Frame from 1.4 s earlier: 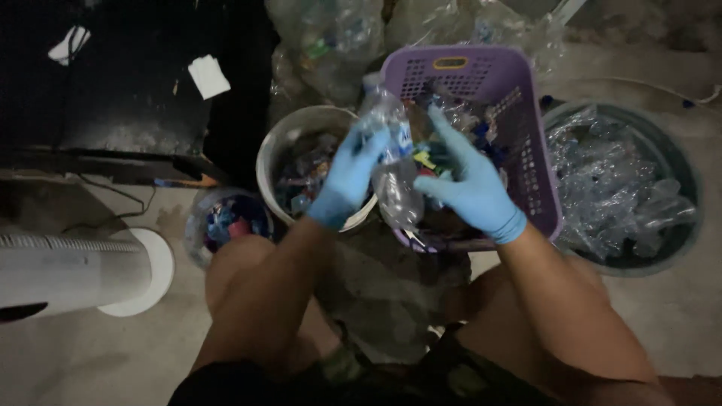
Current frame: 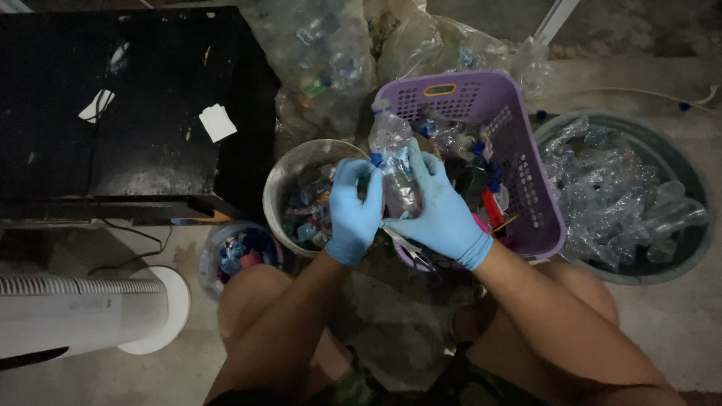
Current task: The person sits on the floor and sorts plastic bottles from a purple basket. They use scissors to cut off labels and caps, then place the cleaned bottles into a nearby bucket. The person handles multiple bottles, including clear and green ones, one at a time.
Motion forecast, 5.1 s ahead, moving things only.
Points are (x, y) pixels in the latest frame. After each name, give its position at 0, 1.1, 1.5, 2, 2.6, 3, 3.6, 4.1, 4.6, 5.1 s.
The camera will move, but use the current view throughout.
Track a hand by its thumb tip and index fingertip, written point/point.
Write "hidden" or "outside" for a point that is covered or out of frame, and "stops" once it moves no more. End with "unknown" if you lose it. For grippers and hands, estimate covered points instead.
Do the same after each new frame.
clear plastic bottle: (396, 164) (392, 149) (407, 145) (425, 118) (409, 131) (402, 140) (391, 205) (390, 185) (400, 177) (392, 212)
blue and white bottle label: (379, 161) (379, 162) (381, 163) (329, 160) hidden hidden hidden hidden hidden hidden
left hand: (373, 165)/(372, 170) (382, 159)/(373, 146) (382, 159)/(375, 151) (329, 162)/(333, 160) (355, 192)/(343, 182) (361, 140)/(373, 121) (340, 174)/(403, 124) (403, 147)/(395, 140) (417, 155)/(394, 142) (347, 183)/(422, 138)
right hand: (380, 227)/(410, 141) (416, 176)/(415, 140) (407, 197)/(436, 125) (417, 175)/(457, 112) (399, 184)/(434, 118) (407, 191)/(408, 139) (421, 232)/(380, 232) (375, 220)/(376, 207) (392, 204)/(399, 196) (396, 242)/(379, 238)

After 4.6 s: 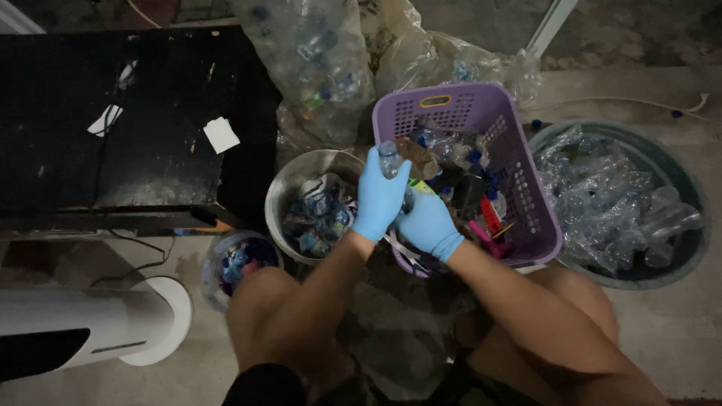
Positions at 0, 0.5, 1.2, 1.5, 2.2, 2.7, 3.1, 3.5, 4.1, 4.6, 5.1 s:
clear plastic bottle: (396, 183) (387, 216) (393, 179) (394, 180) (394, 178) (428, 177) (506, 157) (662, 205) (655, 227) (666, 226) (665, 226)
left hand: (411, 161)/(389, 150) (343, 188)/(415, 144) (408, 154)/(392, 148) (401, 155)/(390, 154) (399, 117)/(386, 117) (438, 137)/(410, 90) (422, 179)/(416, 165) (386, 197)/(372, 177) (391, 194)/(379, 176) (390, 200)/(379, 177) (397, 195)/(388, 179)
right hand: (389, 209)/(396, 202) (391, 244)/(375, 240) (380, 211)/(388, 209) (388, 209)/(395, 207) (449, 177)/(397, 183) (488, 182)/(405, 188) (518, 179)/(512, 174) (651, 188)/(656, 197) (646, 233)/(643, 250) (660, 219)/(681, 226) (504, 175)/(513, 161)

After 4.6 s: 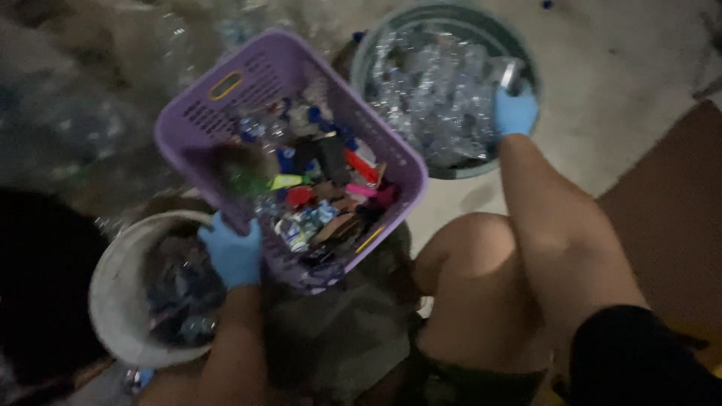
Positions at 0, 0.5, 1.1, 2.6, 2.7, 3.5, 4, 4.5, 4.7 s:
green bottle with yellow label: (262, 183) (262, 183) (262, 183) (228, 193) (219, 220) (219, 291) (234, 241) (252, 262) (244, 252)
green bottle cap: hidden hidden hidden hidden hidden (153, 235) (157, 210) (171, 251) (170, 250)
left hand: (251, 226)/(220, 214) (249, 223)/(227, 213) (253, 221)/(222, 211) (219, 229)/(208, 223) (219, 229)/(222, 218) (248, 290)/(200, 245) (119, 248)/(120, 217) (157, 250)/(168, 232) (158, 254)/(169, 242)
right hand: (498, 86)/(517, 82) (339, 135)/(341, 112) (304, 203)/(311, 193) (247, 204)/(222, 178) (240, 229)/(194, 198) (228, 319)/(206, 251) (238, 270)/(212, 232) (254, 277)/(243, 255) (254, 265)/(250, 235)

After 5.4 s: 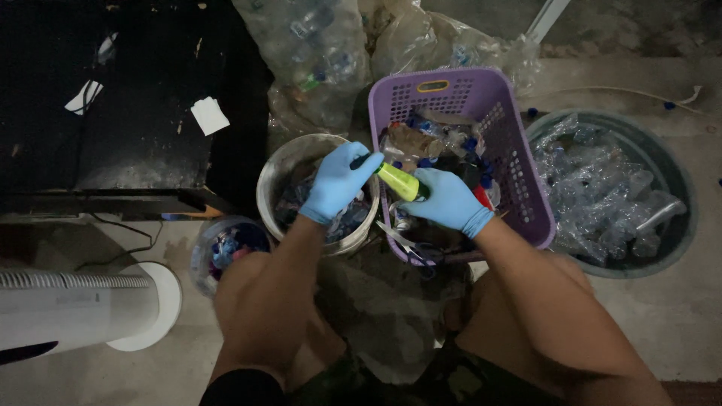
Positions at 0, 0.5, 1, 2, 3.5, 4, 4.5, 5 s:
dark-handled scissors: (405, 244) (405, 244) (405, 244) (405, 244) (405, 244) (405, 244) (405, 244) (413, 258)
green bottle with yellow label: (415, 191) (425, 187) (430, 168) (404, 172) (421, 186) (419, 191) (382, 179) (377, 177)
green bottle cap: (368, 162) (378, 163) (345, 159) (195, 237) hidden (210, 270) stops
left hand: (383, 157)/(372, 158) (385, 171)/(389, 152) (358, 151)/(354, 158) (210, 236)/(217, 224) (437, 179)/(423, 163) (417, 171)/(416, 167) (377, 160)/(387, 162) (359, 155)/(394, 159)
right hand: (401, 210)/(411, 185) (409, 202)/(417, 183) (420, 179)/(428, 160) (380, 181)/(391, 162) (420, 184)/(428, 169) (430, 181)/(440, 167) (429, 185)/(441, 198) (418, 264)/(428, 246)

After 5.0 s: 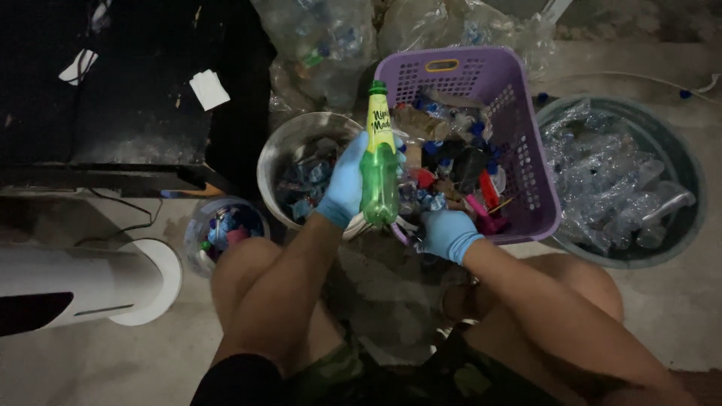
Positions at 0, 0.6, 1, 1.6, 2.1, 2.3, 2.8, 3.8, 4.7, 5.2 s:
dark-handled scissors: (413, 240) (421, 216) (435, 198) (421, 204) (432, 194) (423, 203) (427, 209) (421, 208) (450, 194) (426, 211)
green bottle with yellow label: (379, 155) (370, 154) (368, 144) (374, 150) (389, 162) (378, 155) (376, 154) (376, 153) (383, 164) (380, 156)
left hand: (361, 131)/(397, 136) (375, 144)/(378, 124) (346, 129)/(360, 125) (378, 143)/(368, 116) (386, 144)/(373, 129) (376, 137)/(370, 126) (379, 145)/(376, 134) (376, 138)/(374, 129) (379, 152)/(386, 137) (371, 138)/(381, 128)
right hand: (417, 246)/(428, 229) (432, 229)/(440, 222) (444, 210)/(419, 205) (428, 215)/(411, 215) (429, 201)/(414, 208) (422, 215)/(414, 221) (424, 216)/(419, 230) (421, 222)/(407, 217) (448, 210)/(422, 208) (426, 227)/(414, 220)

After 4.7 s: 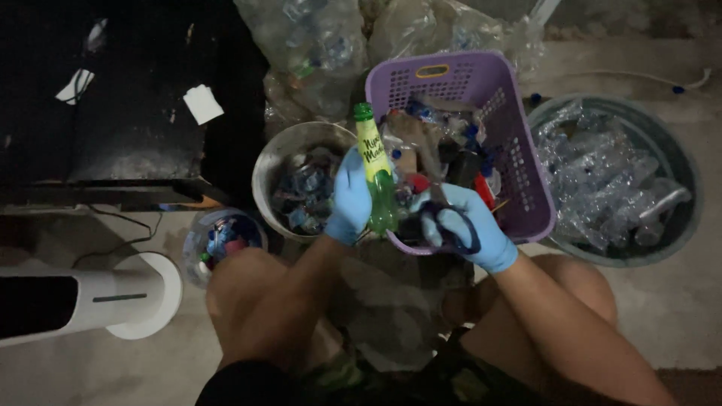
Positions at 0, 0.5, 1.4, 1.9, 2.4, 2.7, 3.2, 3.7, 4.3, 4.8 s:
dark-handled scissors: (439, 197) (420, 215) (446, 191) (429, 187) (430, 186) (421, 190) (416, 191) (421, 192) (424, 190) (428, 196)
green bottle with yellow label: (376, 169) (373, 162) (376, 163) (379, 169) (394, 173) (396, 171) (395, 173) (401, 171) (385, 168) (372, 159)
left hand: (371, 157)/(378, 142) (362, 144)/(372, 134) (375, 153)/(382, 137) (387, 156)/(373, 131) (400, 173)/(370, 126) (392, 177)/(365, 129) (390, 176)/(368, 133) (383, 164)/(374, 130) (382, 171)/(382, 140) (362, 150)/(389, 141)
right hand: (437, 212)/(414, 212) (420, 230)/(408, 224) (428, 205)/(420, 194) (397, 216)/(414, 176) (398, 209)/(416, 175) (398, 207)/(426, 165) (398, 203)/(421, 169) (397, 209)/(421, 167) (400, 212)/(421, 167) (416, 213)/(408, 195)

